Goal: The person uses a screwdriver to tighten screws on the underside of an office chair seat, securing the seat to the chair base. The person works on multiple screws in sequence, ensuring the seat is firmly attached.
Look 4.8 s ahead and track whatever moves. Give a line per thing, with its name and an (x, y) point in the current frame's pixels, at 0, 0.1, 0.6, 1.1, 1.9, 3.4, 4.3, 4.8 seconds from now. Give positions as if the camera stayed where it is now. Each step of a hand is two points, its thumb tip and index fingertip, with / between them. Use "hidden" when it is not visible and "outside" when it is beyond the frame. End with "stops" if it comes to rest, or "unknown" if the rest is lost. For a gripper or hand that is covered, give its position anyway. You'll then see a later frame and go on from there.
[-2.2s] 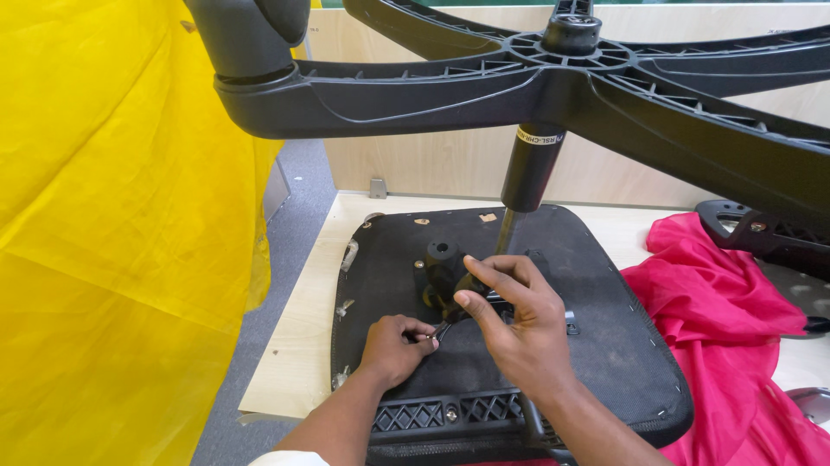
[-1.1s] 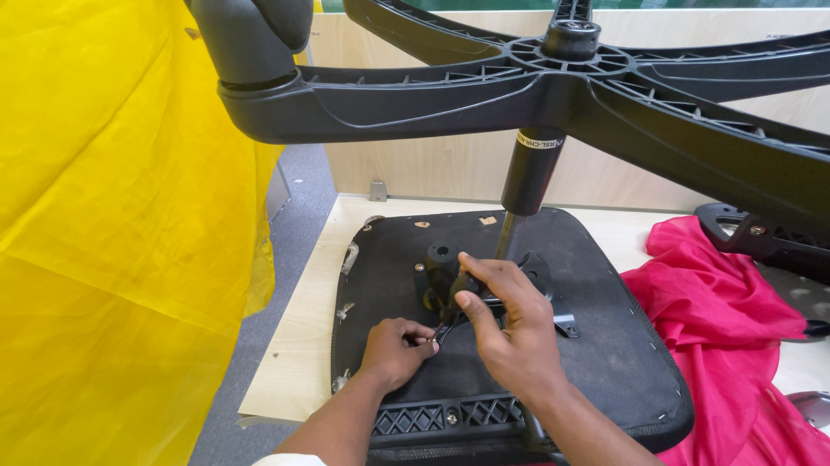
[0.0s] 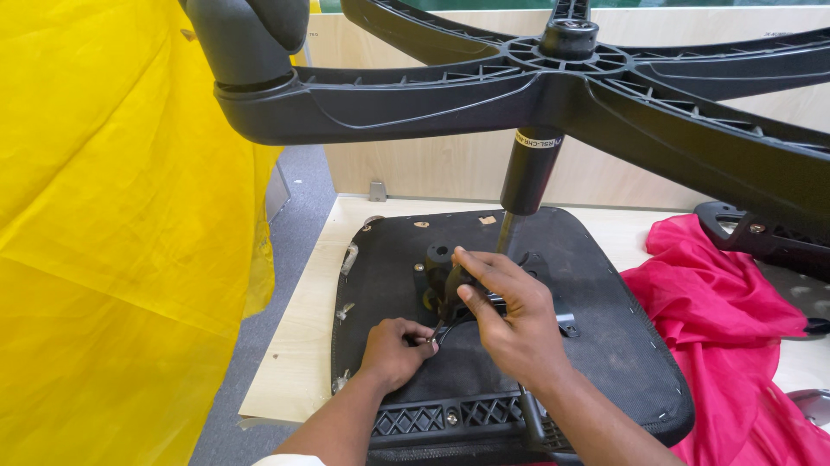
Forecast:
right hand: (460, 291)/(457, 250) (452, 297)/(453, 255) (462, 290)/(450, 260) (452, 299)/(447, 269) (459, 300)/(440, 266) (455, 292)/(454, 256) (461, 295)/(448, 259) (455, 293)/(442, 262)

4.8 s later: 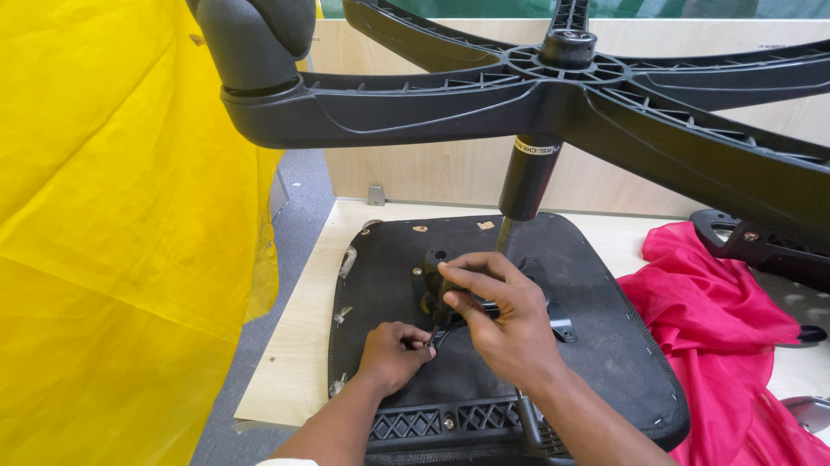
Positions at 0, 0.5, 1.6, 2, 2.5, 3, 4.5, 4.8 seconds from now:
right hand: (452, 299)/(439, 268) (442, 308)/(440, 260) (449, 299)/(435, 264) (443, 298)/(432, 261) (439, 300)/(423, 271) (434, 302)/(427, 265) (446, 300)/(426, 266) (440, 295)/(427, 260)

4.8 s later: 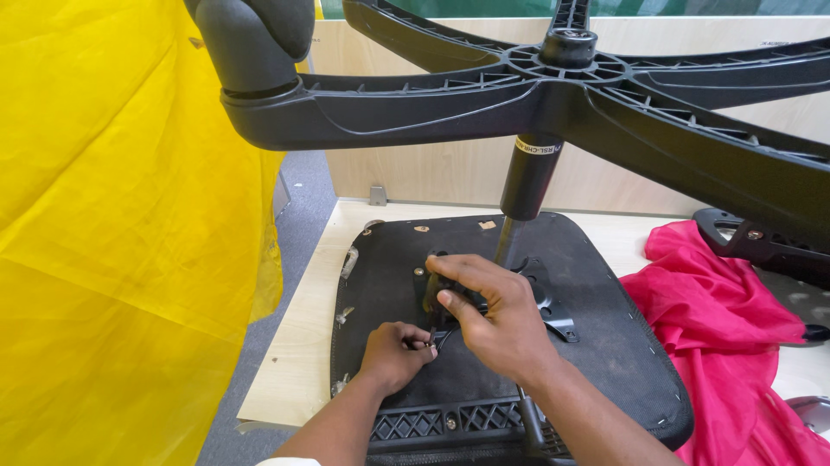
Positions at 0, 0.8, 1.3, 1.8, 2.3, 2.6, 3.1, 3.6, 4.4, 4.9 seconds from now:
right hand: (442, 295)/(429, 260) (438, 291)/(433, 257) (448, 293)/(432, 260) (443, 293)/(441, 253) (449, 286)/(430, 256) (451, 289)/(433, 257) (435, 299)/(423, 268) (446, 284)/(432, 253) (446, 291)/(431, 260) (430, 273)/(463, 287)

